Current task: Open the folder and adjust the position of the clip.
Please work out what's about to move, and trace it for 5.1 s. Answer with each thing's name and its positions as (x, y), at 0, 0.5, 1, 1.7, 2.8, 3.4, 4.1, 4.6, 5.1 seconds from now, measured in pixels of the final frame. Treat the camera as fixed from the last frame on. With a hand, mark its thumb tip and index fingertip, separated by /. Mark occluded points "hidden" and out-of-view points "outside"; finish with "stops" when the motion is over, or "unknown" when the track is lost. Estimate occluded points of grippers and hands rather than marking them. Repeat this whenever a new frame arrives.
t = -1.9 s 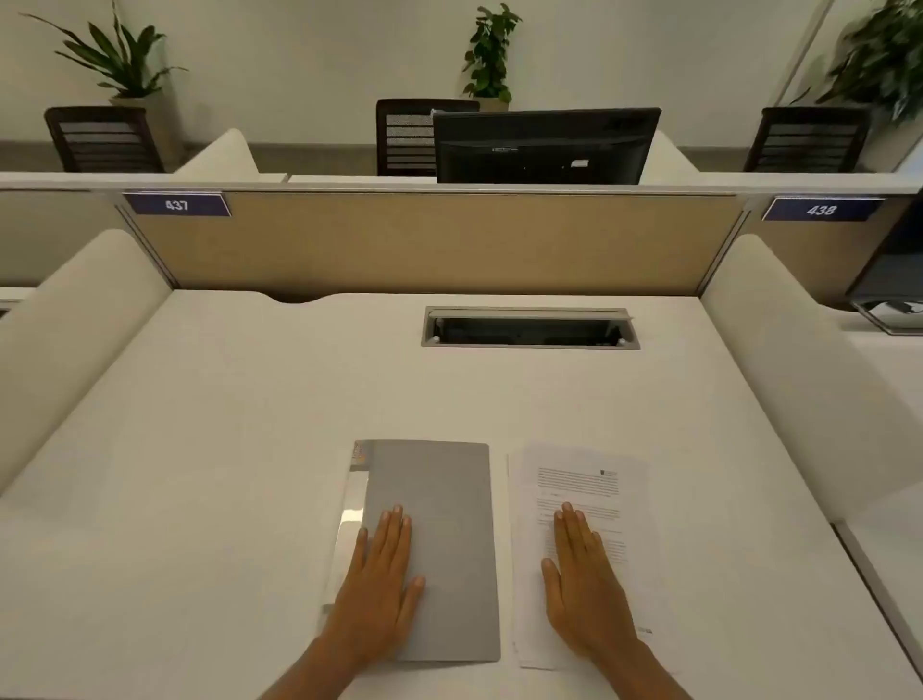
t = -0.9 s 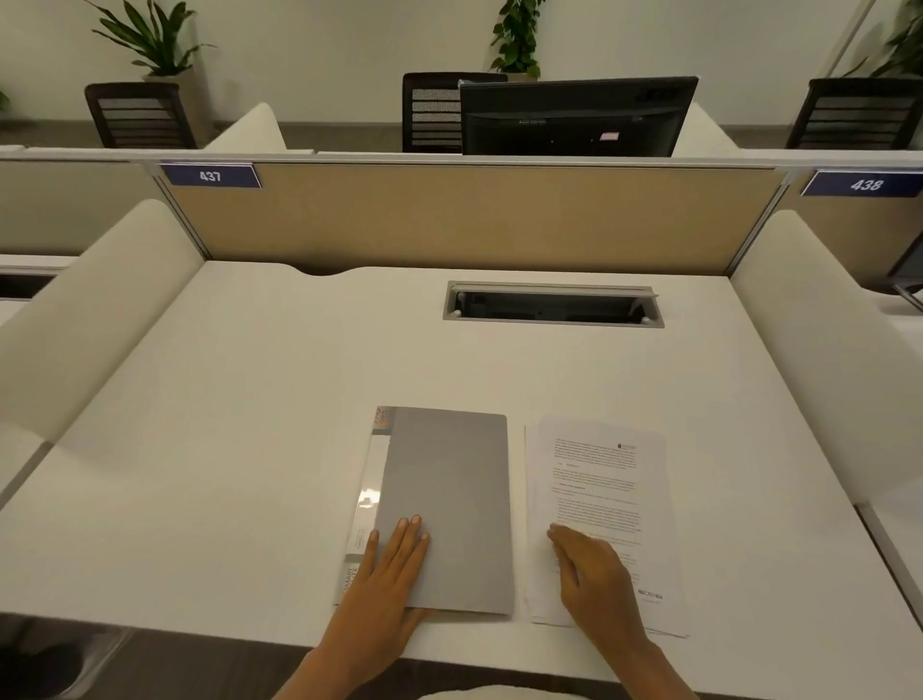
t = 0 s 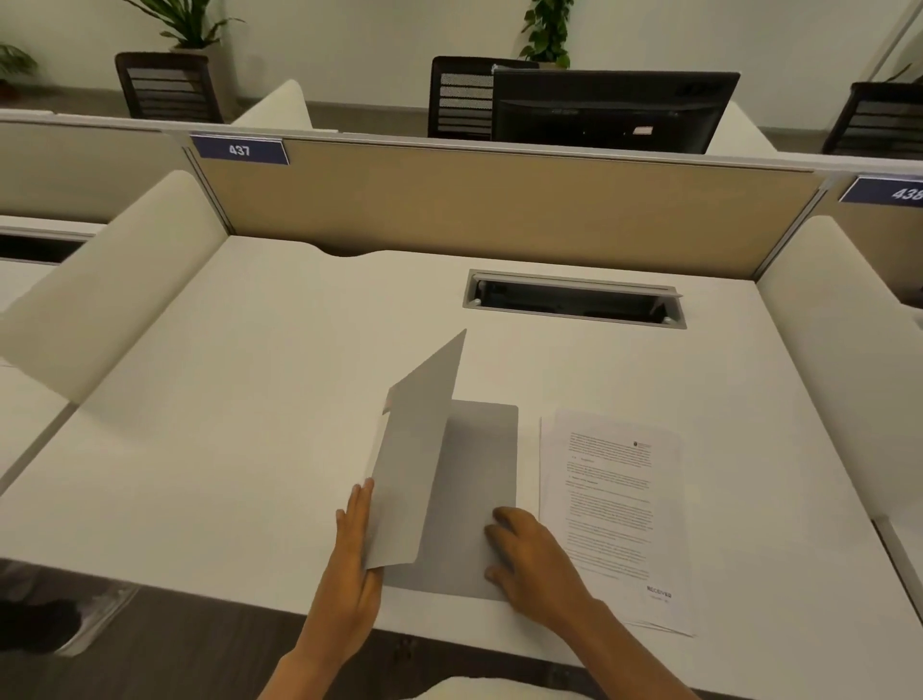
grey plastic folder with metal clip: (430, 488) (380, 482) (360, 478) stops
left hand: (396, 548)/(362, 488) (307, 515)/(250, 470) (239, 516)/(132, 511) (290, 547)/(237, 521) (379, 537)/(300, 493) stops
right hand: (485, 567)/(486, 524) (484, 568)/(487, 519) (485, 568)/(482, 521) (484, 572)/(479, 526) (369, 490)/(401, 454) (359, 495)/(396, 448) (368, 485)/(383, 463) (356, 482)/(364, 471) (380, 436)/(378, 445)

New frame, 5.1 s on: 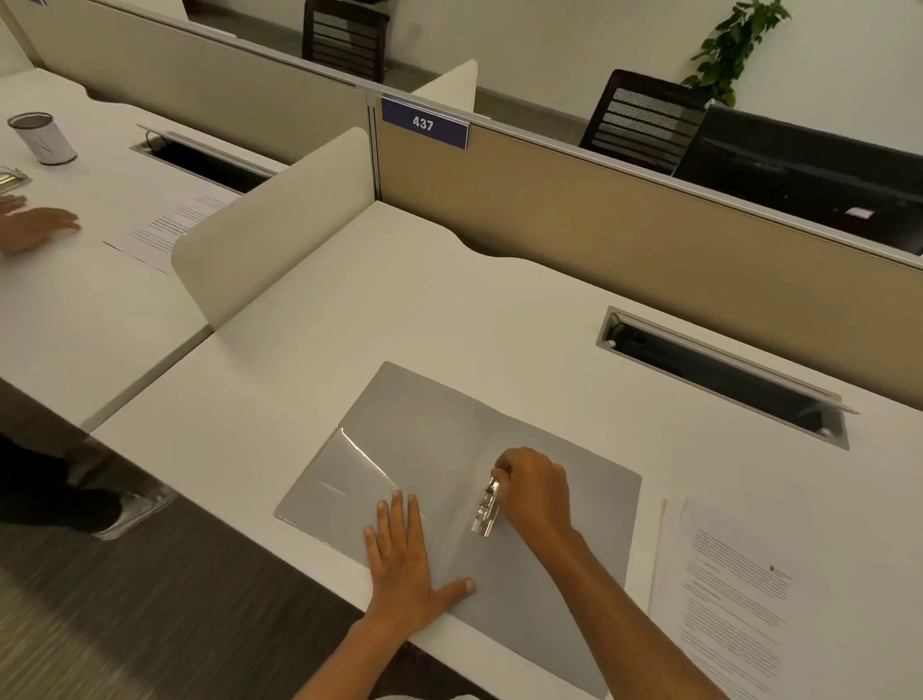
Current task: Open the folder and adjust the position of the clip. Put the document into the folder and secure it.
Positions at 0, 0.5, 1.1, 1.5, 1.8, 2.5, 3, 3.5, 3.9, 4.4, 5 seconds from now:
stack of printed white paper: (733, 621) (733, 621) (733, 621) (733, 621) (733, 621) (733, 621) (733, 621) (738, 644) (748, 646) (757, 641) (799, 622)
left hand: (477, 573)/(410, 497) (476, 570)/(410, 497) (476, 572)/(408, 497) (477, 577)/(407, 499) (501, 584)/(435, 507) (662, 574)/(648, 518) (706, 549)/(678, 470) (717, 543)/(682, 501) (730, 582)/(702, 560) (731, 610)/(717, 579) (773, 588)/(752, 548)
right hand: (505, 468)/(500, 476) (510, 451)/(506, 465) (518, 450)/(518, 452) (592, 522)/(600, 506) (654, 605)/(667, 579) (722, 699)/(741, 644) (728, 692)/(749, 637) (729, 687)/(748, 634) (725, 685)/(746, 630) (767, 672)/(815, 642) (864, 653)/(845, 630)

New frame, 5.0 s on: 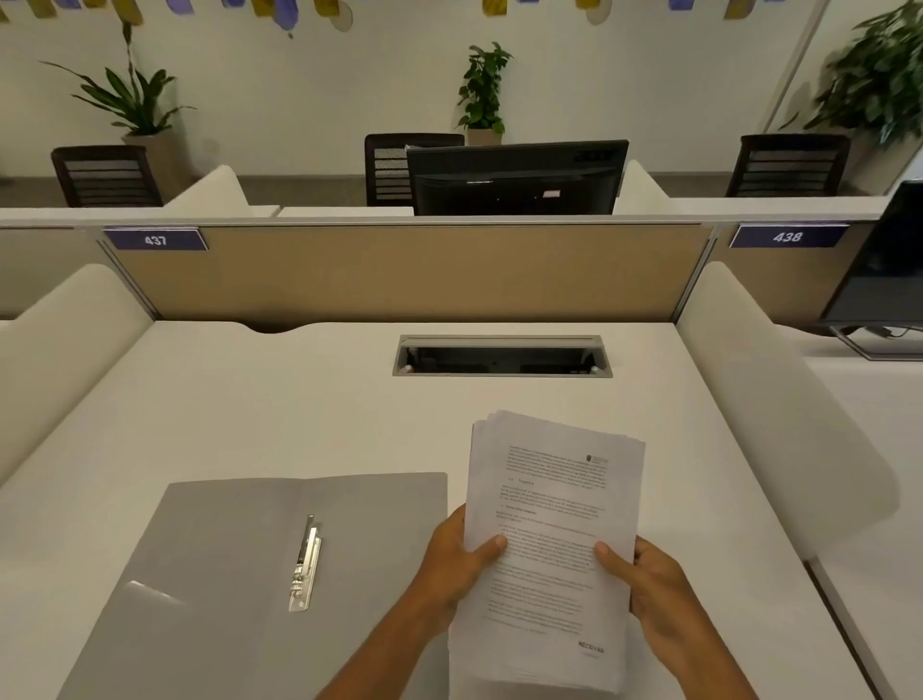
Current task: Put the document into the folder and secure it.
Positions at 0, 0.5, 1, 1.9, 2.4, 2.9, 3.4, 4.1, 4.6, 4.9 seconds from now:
stack of printed white paper: (548, 548) (468, 572) (398, 589) (373, 583) (375, 581) (367, 577) stops
left hand: (509, 531)/(497, 503) (431, 566)/(427, 535) (353, 595)/(347, 569) (281, 657)/(270, 605) outside/(278, 611) outside/(281, 609) outside/(281, 608) stops
right hand: (595, 549)/(593, 535) (505, 569)/(508, 549) (434, 579)/(439, 551) (406, 570)/(410, 548) (409, 565)/(413, 546) (399, 561)/(406, 542) (397, 548)/(418, 529) (411, 528)/(433, 518) (414, 521)/(435, 508) (414, 523)/(434, 507)

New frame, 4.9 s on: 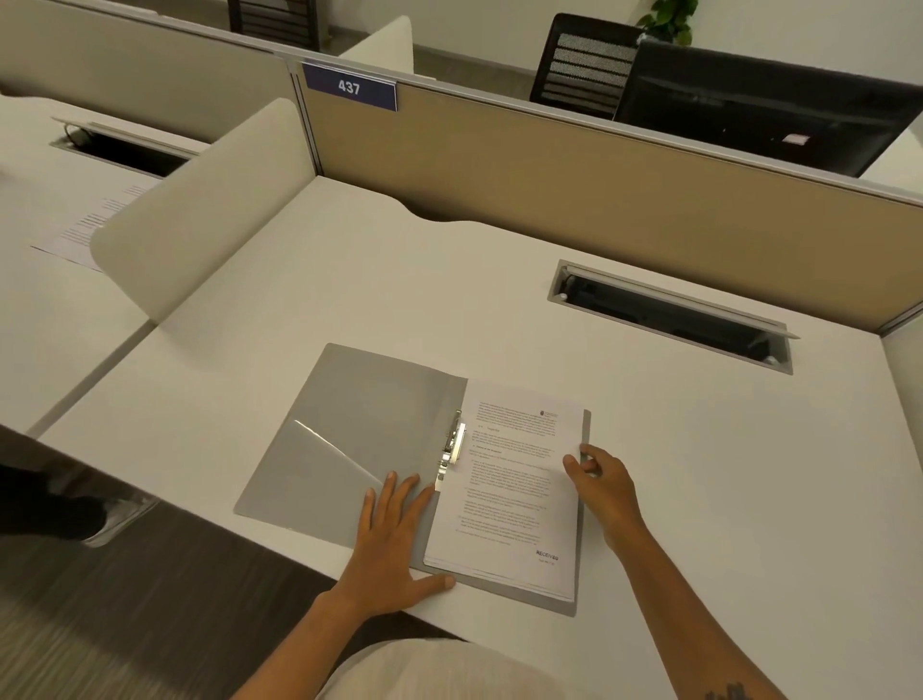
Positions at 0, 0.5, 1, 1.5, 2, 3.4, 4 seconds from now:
right hand: (568, 456)/(582, 446) (533, 447)/(554, 418) (474, 403)/(497, 352) (477, 402)/(498, 358) (478, 404)/(499, 361) (582, 557)/(600, 539) (581, 559)/(594, 544)

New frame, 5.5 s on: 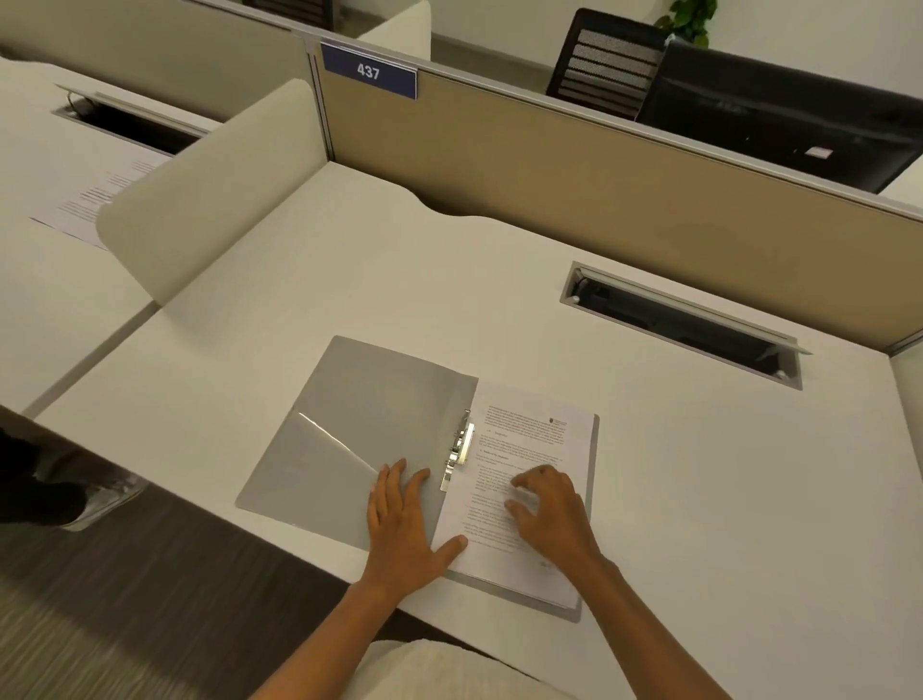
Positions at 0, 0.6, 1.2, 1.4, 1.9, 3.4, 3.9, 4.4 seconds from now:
left hand: (468, 533)/(426, 472) (467, 526)/(394, 456) (467, 529)/(394, 458) (467, 527)/(396, 457) (466, 525)/(394, 458) (466, 527)/(394, 457) (399, 482)/(347, 443) (303, 454)/(263, 446)
right hand: (504, 506)/(513, 485) (466, 408)/(465, 412) (453, 434)/(458, 435) (444, 456)/(455, 448) (432, 476)/(479, 430) (471, 514)/(505, 459) (497, 551)/(531, 487) (496, 549)/(532, 487)

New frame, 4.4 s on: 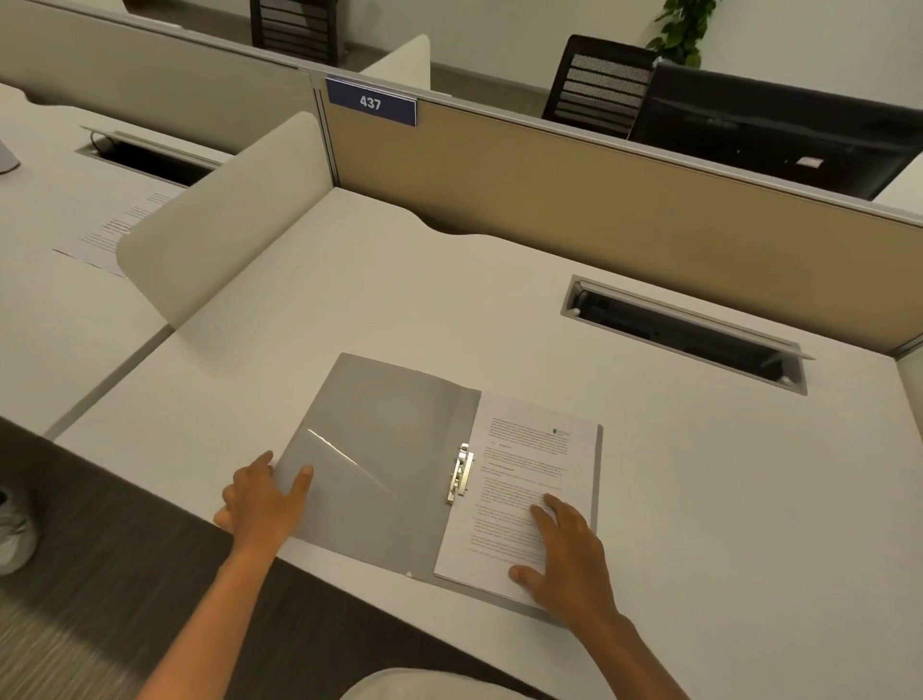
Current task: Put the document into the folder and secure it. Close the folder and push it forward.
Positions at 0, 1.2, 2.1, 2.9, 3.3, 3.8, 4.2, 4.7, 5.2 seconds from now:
grey plastic folder with metal clip: (431, 476) (464, 476) (527, 495) (520, 507) (519, 506) (521, 504) (523, 501) (511, 427) (485, 332)
left hand: (311, 469)/(272, 462) (435, 453)/(429, 427) (622, 558)/(604, 515) (458, 531)/(420, 493) (461, 519)/(428, 498) (465, 508)/(446, 479) (462, 501)/(452, 473) (450, 428)/(439, 404) (430, 333)/(422, 322)
right hand: (502, 561)/(536, 497) (508, 562)/(536, 503) (630, 519)/(594, 524) (578, 577)/(582, 544) (572, 569)/(577, 545) (573, 574)/(611, 541) (575, 572)/(588, 548) (562, 483)/(580, 461) (528, 374)/(537, 353)

